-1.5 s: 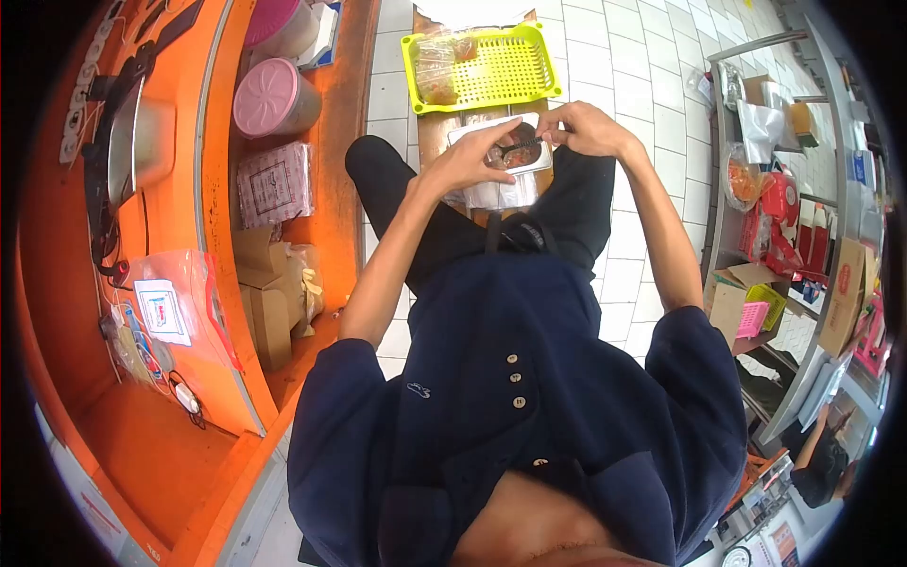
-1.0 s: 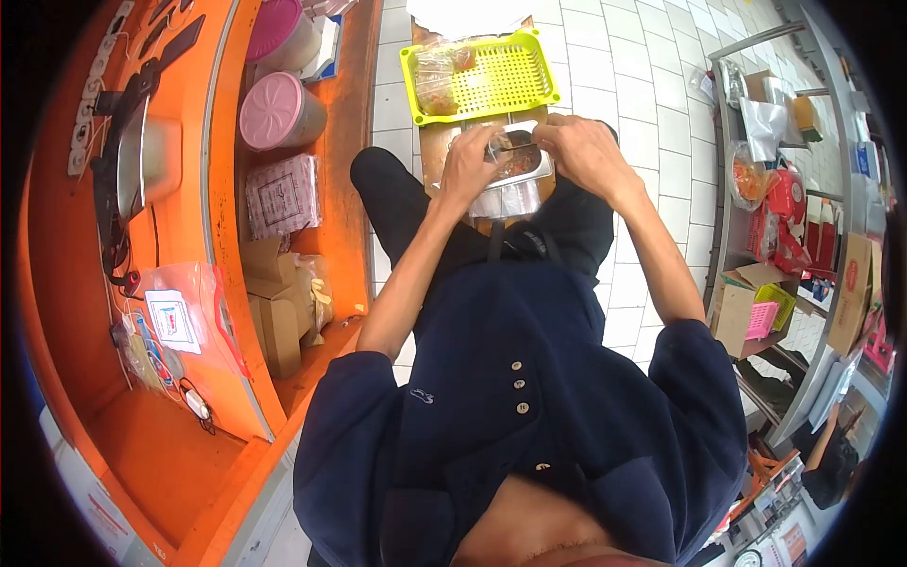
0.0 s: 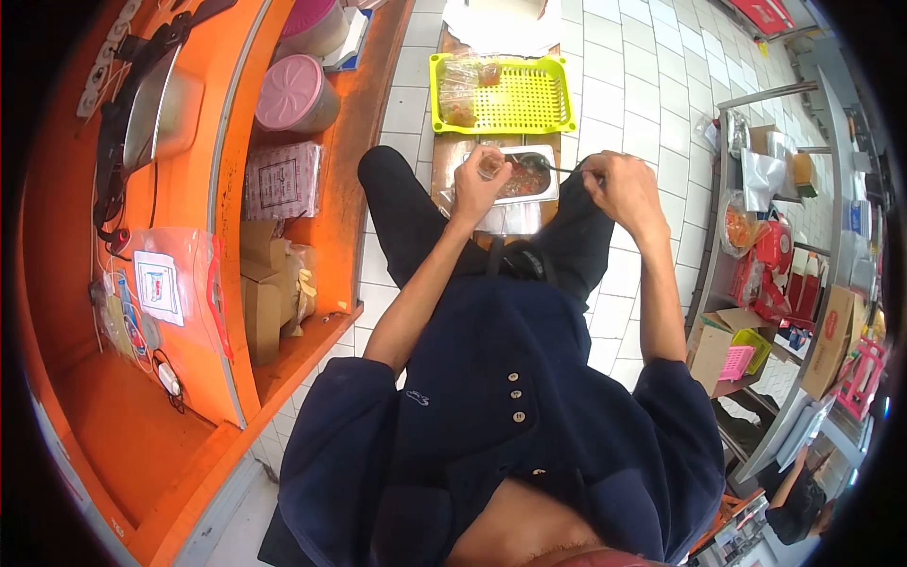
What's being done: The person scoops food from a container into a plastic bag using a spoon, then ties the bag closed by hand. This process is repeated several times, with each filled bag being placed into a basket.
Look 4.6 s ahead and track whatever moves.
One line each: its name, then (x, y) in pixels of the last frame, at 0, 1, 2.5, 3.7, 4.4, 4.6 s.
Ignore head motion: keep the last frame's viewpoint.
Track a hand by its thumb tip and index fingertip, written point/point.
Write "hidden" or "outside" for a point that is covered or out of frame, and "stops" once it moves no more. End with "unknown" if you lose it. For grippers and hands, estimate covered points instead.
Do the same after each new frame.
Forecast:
small clear plastic bag: (490, 166) (520, 175) (518, 125) hidden hidden hidden
left hand: (511, 165)/(503, 157) (511, 174)/(514, 169) (468, 179)/(462, 166) (525, 238)/(519, 222) (522, 228)/(520, 217) (527, 223)/(521, 221)
right hand: (589, 171)/(590, 168) (532, 167)/(533, 168) (531, 104)/(528, 113) (530, 221)/(540, 214) (532, 222)/(536, 220) (530, 226)/(534, 227)

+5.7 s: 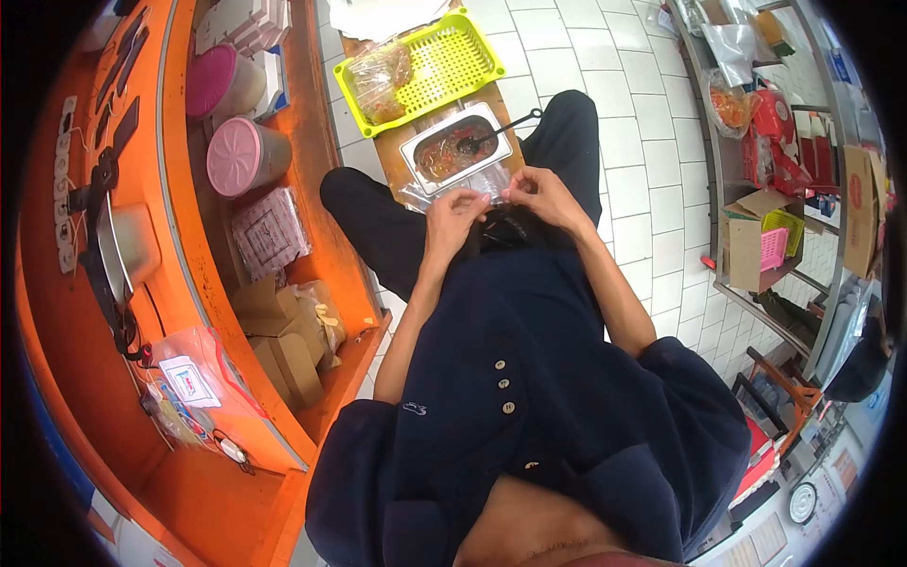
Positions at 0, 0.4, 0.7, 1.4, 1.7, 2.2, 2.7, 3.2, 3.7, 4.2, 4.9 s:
black long-handled spoon: (496, 132) (496, 132) (496, 132) (496, 132) (496, 132) (496, 132) (496, 132) (492, 135) (501, 146) (481, 139) (466, 160)
small clear plastic bag: (492, 187) (489, 184) (488, 190) (469, 188) (463, 187) (472, 200) (470, 200) (387, 216) (405, 216) (415, 210) (415, 208)
left hand: (489, 198)/(483, 200) (491, 192)/(489, 189) (487, 186)/(485, 186) (468, 185)/(462, 199) (461, 179)/(446, 179) (464, 173)/(466, 171) (486, 217)/(468, 176) (394, 214)/(382, 197) (401, 205)/(401, 194) (400, 193)/(415, 186) (399, 192)/(417, 185)
right hand: (507, 195)/(517, 196) (496, 195)/(508, 196) (495, 192)/(501, 194) (475, 183)/(486, 189) (490, 181)/(503, 178) (496, 173)/(501, 165) (485, 207)/(478, 183) (504, 128)/(512, 119) (515, 136)/(511, 137) (508, 135)/(497, 133) (490, 154)/(479, 153)

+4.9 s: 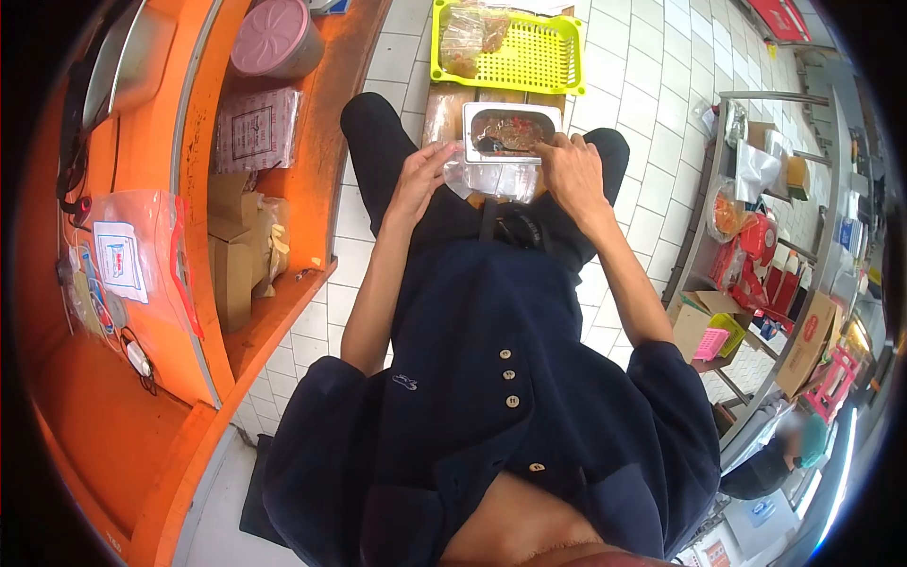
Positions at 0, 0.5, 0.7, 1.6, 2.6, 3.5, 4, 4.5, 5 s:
black long-handled spoon: (516, 149) (522, 149) (521, 139) (513, 143) (514, 139) (546, 132) (544, 132) (536, 141) (539, 145)
small clear plastic bag: (455, 169) (455, 170) (454, 163) (709, 353) (441, 174) (452, 162) (459, 162) stops
left hand: (449, 146)/(465, 148) (450, 145)/(466, 149) (472, 156)/(459, 149) (601, 422)/(621, 399) (455, 169)/(452, 156) (463, 155)/(464, 149) (470, 155)/(474, 152) stops
right hand: (554, 157)/(542, 150) (553, 154)/(544, 148) (552, 142)/(537, 133) (540, 143)/(531, 136) (536, 140)/(526, 133) (569, 145)/(563, 142) (562, 144)/(562, 146) (556, 157)/(556, 156) (554, 157)/(557, 159)

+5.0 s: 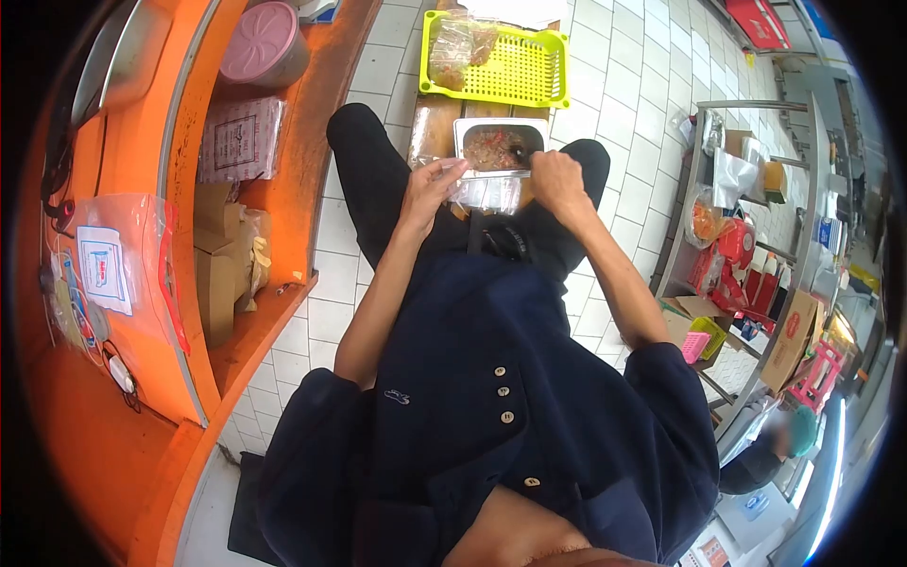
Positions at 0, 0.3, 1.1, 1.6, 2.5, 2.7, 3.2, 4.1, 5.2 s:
black long-handled spoon: (526, 157) (519, 162) (533, 152) (513, 155) (497, 156) (491, 160) (491, 158) (523, 166) (514, 160)
small clear plastic bag: (453, 177) (455, 174) (452, 176) (450, 175) (448, 174) (448, 173) (448, 176) (434, 173) (434, 170)
left hand: (466, 164)/(469, 165) (471, 161)/(474, 163) (463, 160)/(467, 162) (462, 162)/(467, 162) (463, 163)/(465, 162) (462, 162)/(466, 162) (462, 164)/(465, 163) (435, 158)/(434, 150) (442, 166)/(437, 150)
right hand: (540, 169)/(542, 172) (534, 166)/(529, 161) (550, 161)/(547, 162) (539, 159)/(536, 159) (522, 161)/(514, 157) (516, 169)/(508, 165) (518, 161)/(512, 155) (546, 177)/(538, 176) (541, 168)/(534, 170)

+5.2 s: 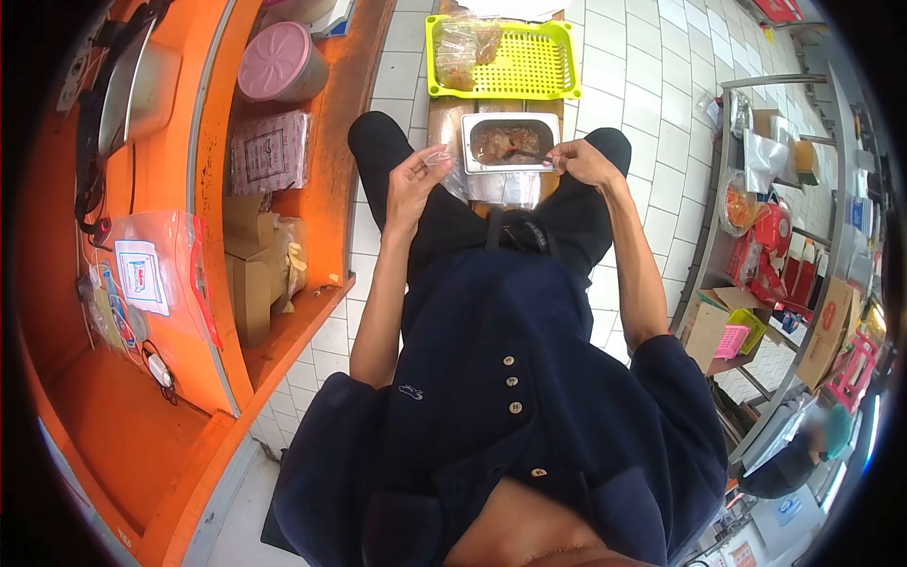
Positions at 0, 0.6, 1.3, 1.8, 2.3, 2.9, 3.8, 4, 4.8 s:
black long-handled spoon: (530, 155) (527, 152) (538, 146) (539, 137) (529, 133) (533, 130) (536, 128) (567, 115) hidden
small clear plastic bag: (445, 170) (445, 168) (476, 145) (513, 146) (503, 133) (492, 128) (491, 123) (477, 120) (505, 150)
left hand: (452, 165)/(447, 150) (459, 167)/(445, 148) (501, 163)/(485, 132) (530, 165)/(531, 133) (522, 137)/(514, 119) (515, 132)/(502, 113) (519, 125)/(503, 104) (507, 119)/(488, 93) (486, 120)/(502, 91)
right hand: (557, 160)/(551, 163) (558, 158)/(548, 159) (575, 146)/(564, 150) (586, 141)/(573, 136) (583, 148)/(570, 136) (595, 143)/(583, 135) (593, 139)/(584, 133) (621, 132)/(613, 127) (525, 162)/(517, 137)

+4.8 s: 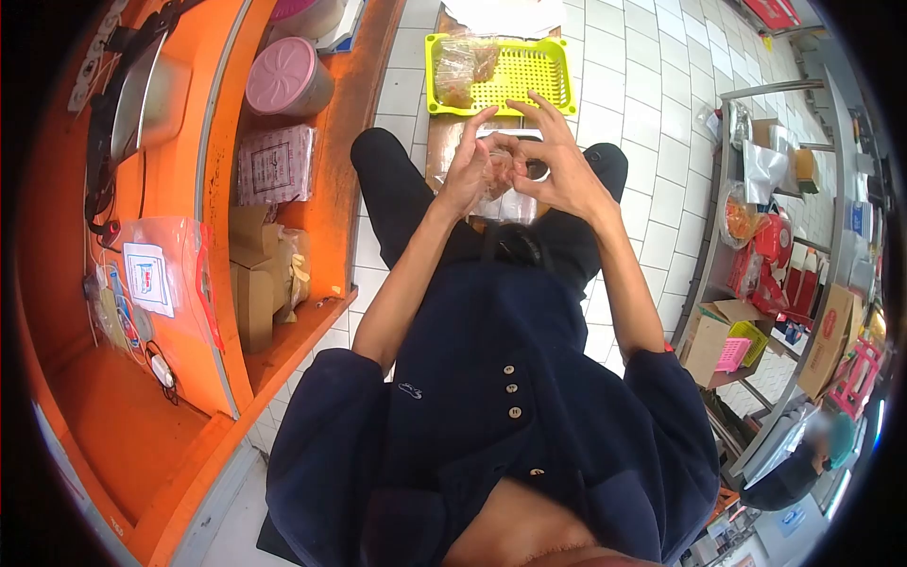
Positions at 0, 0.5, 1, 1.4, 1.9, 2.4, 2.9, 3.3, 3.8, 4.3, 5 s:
small clear plastic bag: (499, 166) (506, 158) (513, 158) (504, 173) (506, 170) (502, 87) (490, 69) (490, 69) (490, 69) hidden hidden
small clear plastic bag: hidden hidden hidden hidden hidden hidden hidden (514, 201) (523, 208) (525, 212) (537, 218)
left hand: (477, 138)/(495, 109) (521, 161)/(526, 130) (505, 149)/(506, 146) (507, 157)/(505, 154) (506, 161)/(501, 159) (422, 155)/(421, 147) (511, 222)/(509, 222) (527, 218)/(520, 214) (515, 213)/(501, 215) (518, 213)/(515, 215) (534, 198)/(530, 194)
right hand: (516, 178)/(507, 154) (527, 162)/(523, 154) (530, 148)/(529, 144) (520, 162)/(520, 159) (519, 162)/(522, 159) (508, 79)/(511, 79) (567, 173)/(561, 176) (571, 210)/(566, 206) (562, 221)/(561, 215) (524, 246)/(536, 226) (556, 212)/(558, 208)

